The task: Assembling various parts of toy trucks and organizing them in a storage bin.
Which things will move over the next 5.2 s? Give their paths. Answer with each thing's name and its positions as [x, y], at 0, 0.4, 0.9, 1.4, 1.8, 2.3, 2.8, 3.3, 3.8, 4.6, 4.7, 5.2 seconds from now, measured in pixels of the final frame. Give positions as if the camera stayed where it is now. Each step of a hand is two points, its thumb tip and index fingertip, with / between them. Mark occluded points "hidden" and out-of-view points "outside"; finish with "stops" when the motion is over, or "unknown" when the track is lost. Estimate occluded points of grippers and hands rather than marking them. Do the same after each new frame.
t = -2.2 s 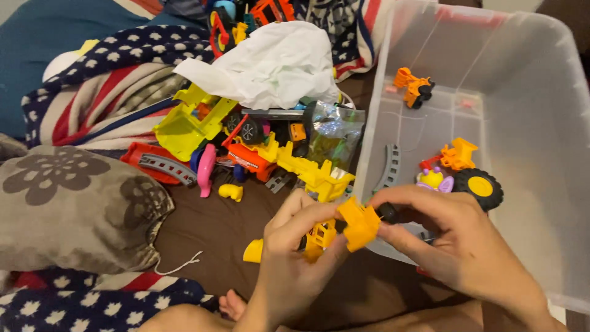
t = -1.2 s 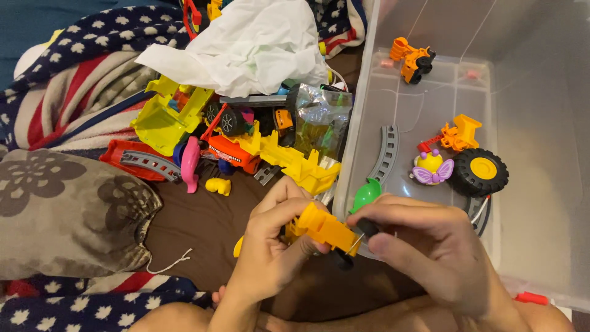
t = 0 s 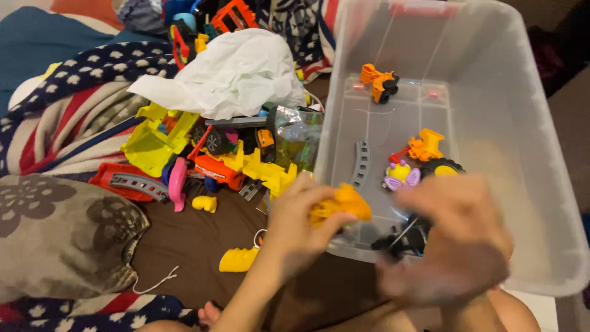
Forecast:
small yellow toy truck: [341, 207] [331, 209] [300, 199] [316, 221] [316, 240] [305, 241] [304, 239] [296, 236] [287, 229] [284, 241] [283, 243] [291, 250]
metal axle with two black wheels: [405, 189] [463, 162] [385, 195] [365, 190] [400, 194] [353, 233] [365, 240] [321, 254] [327, 226] [319, 240] [320, 242] [317, 254]
left hand: [348, 212]/[336, 193] [309, 188]/[333, 174] [278, 208]/[281, 199] [271, 213]/[315, 212] [343, 279]/[305, 226] [332, 249]/[316, 213] [308, 241]/[307, 214] [305, 237]/[297, 208] [305, 229]/[303, 209] [312, 246]/[304, 224] [312, 248]/[303, 228] [315, 255]/[305, 235]
right hand: [370, 239]/[397, 200] [465, 184]/[463, 134] [382, 228]/[381, 162] [374, 222]/[373, 198] [415, 225]/[425, 206] [368, 258]/[367, 240] [353, 248]/[359, 237] [331, 256]/[347, 236] [335, 251]/[343, 228] [333, 258]/[332, 239] [333, 264]/[337, 239] [329, 289]/[355, 249]

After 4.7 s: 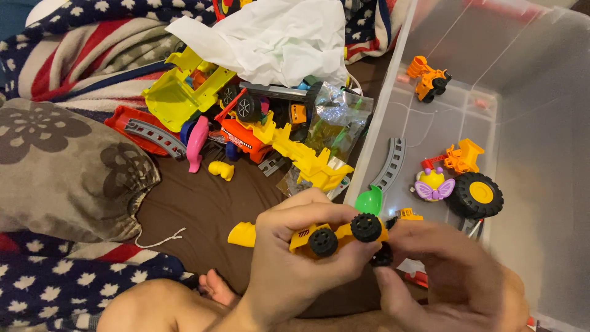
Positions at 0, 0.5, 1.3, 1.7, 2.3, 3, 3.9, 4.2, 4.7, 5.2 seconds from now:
small yellow toy truck: [336, 233] [343, 243] [339, 266] [349, 227] [366, 210] [383, 265] outside outside outside outside
metal axle with two black wheels: [373, 240] [371, 253] [361, 287] [380, 222] [385, 209] [421, 269] outside outside outside outside
left hand: [369, 246]/[361, 222] [370, 254]/[363, 230] [364, 284]/[364, 258] [375, 253]/[374, 204] [345, 220]/[364, 184] [337, 286]/[345, 239] unknown
right hand: [382, 266]/[398, 242] [376, 292]/[423, 258] [391, 320]/[401, 292] [390, 255]/[408, 219] [385, 241]/[391, 181] [423, 305]/[437, 241] outside/[415, 286] outside/[394, 323] outside outside

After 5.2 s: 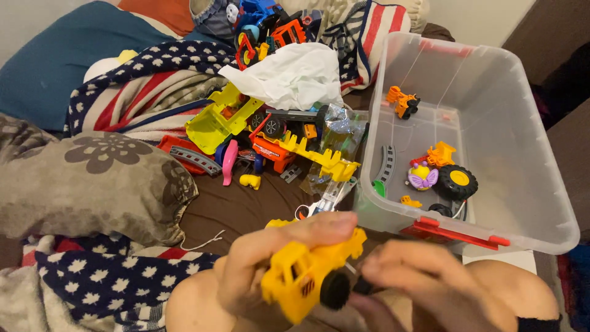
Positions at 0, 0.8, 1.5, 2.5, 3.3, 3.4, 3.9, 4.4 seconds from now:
small yellow toy truck: [313, 269] [319, 242] [332, 214] [350, 225] [352, 236] [349, 230] [341, 228] [346, 237]
metal axle with two black wheels: [361, 281] [373, 270] [367, 234] [382, 248] [393, 237] [389, 236] [388, 236] [385, 243]
left hand: [335, 270]/[294, 234] [336, 251]/[310, 198] [336, 244]/[325, 154] [358, 263]/[360, 182] [368, 261]/[360, 213] [373, 259]/[359, 200] [356, 240]/[334, 194] [366, 254]/[343, 207]
right hand: [363, 291]/[386, 270] [405, 287]/[429, 254] [385, 241]/[395, 201] [387, 241]/[392, 228] [403, 267]/[416, 222] [394, 268]/[404, 231] [386, 267]/[458, 202] [389, 273]/[452, 219]

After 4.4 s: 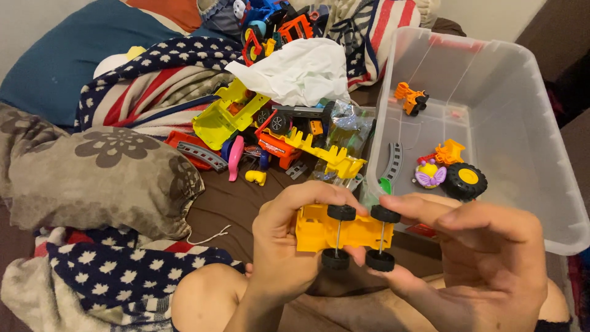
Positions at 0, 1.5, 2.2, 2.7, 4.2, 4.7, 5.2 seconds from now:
small yellow toy truck: [343, 231] [351, 224] [336, 222] [351, 215] [355, 230] [365, 234] [362, 227]
metal axle with two black wheels: [383, 237] [389, 229] [371, 236] [382, 222] [379, 238] [391, 240] [388, 233]
left hand: [363, 249]/[339, 201] [379, 276]/[369, 201] [368, 238]/[343, 206] [356, 223]/[352, 193] [338, 245]/[340, 203] [346, 243]/[343, 205] [341, 237]/[341, 201]
right hand: [387, 268]/[453, 213] [388, 260]/[440, 220] [368, 251]/[435, 224] [379, 253]/[429, 200] [378, 266]/[405, 183] [372, 268]/[387, 206] [370, 263]/[383, 207]

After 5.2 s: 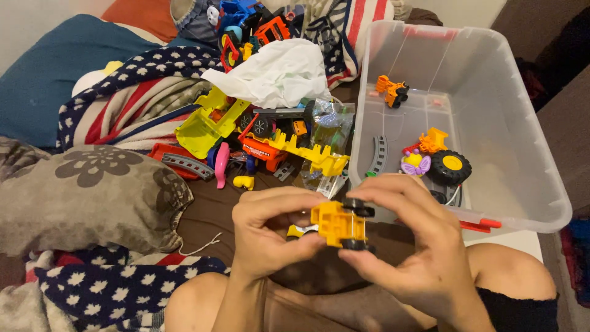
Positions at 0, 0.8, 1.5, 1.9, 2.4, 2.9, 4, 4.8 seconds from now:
small yellow toy truck: [338, 225] [342, 183] [380, 179] [311, 210] [286, 213] [298, 211] [276, 258] outside
metal axle with two black wheels: [364, 229] [357, 185] [373, 203] [348, 208] [315, 216] [326, 215] hidden hidden
left hand: [320, 236]/[318, 201] [328, 188]/[323, 184] [297, 179]/[326, 186] [255, 175]/[321, 151] [248, 178]/[295, 148] [247, 177]/[291, 143] [363, 197]/[356, 195] [370, 214]/[357, 221]
right hand: [347, 260]/[355, 203] [331, 240]/[355, 188] [382, 192]/[387, 154] [331, 214]/[323, 188] [317, 215]/[289, 169] [331, 213]/[304, 161] [304, 304]/[272, 261] outside

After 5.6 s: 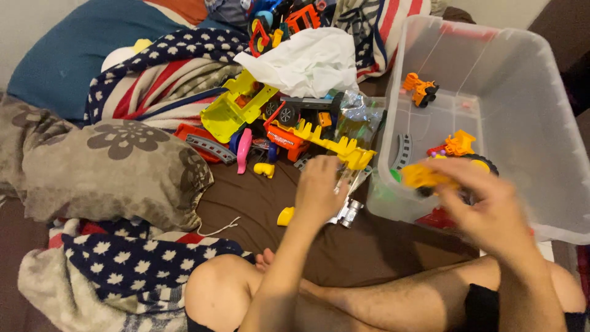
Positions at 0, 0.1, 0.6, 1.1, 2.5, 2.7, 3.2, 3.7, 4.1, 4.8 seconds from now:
small yellow toy truck: [427, 177] [455, 166] [444, 184] [444, 184] hidden hidden hidden hidden hidden hidden
large yellow and red toy construction truck: [305, 137] [305, 137] [310, 139] [322, 171] [330, 183] [315, 171] [319, 177] [345, 184] [336, 178] [324, 169]
left hand: [345, 184]/[337, 167] [335, 177]/[322, 152] [333, 176]/[335, 158] [268, 143]/[258, 126] [335, 185]/[333, 149] [325, 188]/[312, 142] [294, 173]/[305, 140] [351, 218]/[336, 148] [323, 177]/[334, 153] [307, 172]/[315, 142]
right hand: [430, 200]/[414, 175] [467, 177]/[461, 155] [434, 205]/[433, 193] [427, 209]/[428, 192] [388, 225]/[398, 162] [408, 198]/[401, 167] [413, 224]/[410, 182] [416, 188]/[429, 207] [419, 175]/[404, 179] [402, 196]/[406, 160]

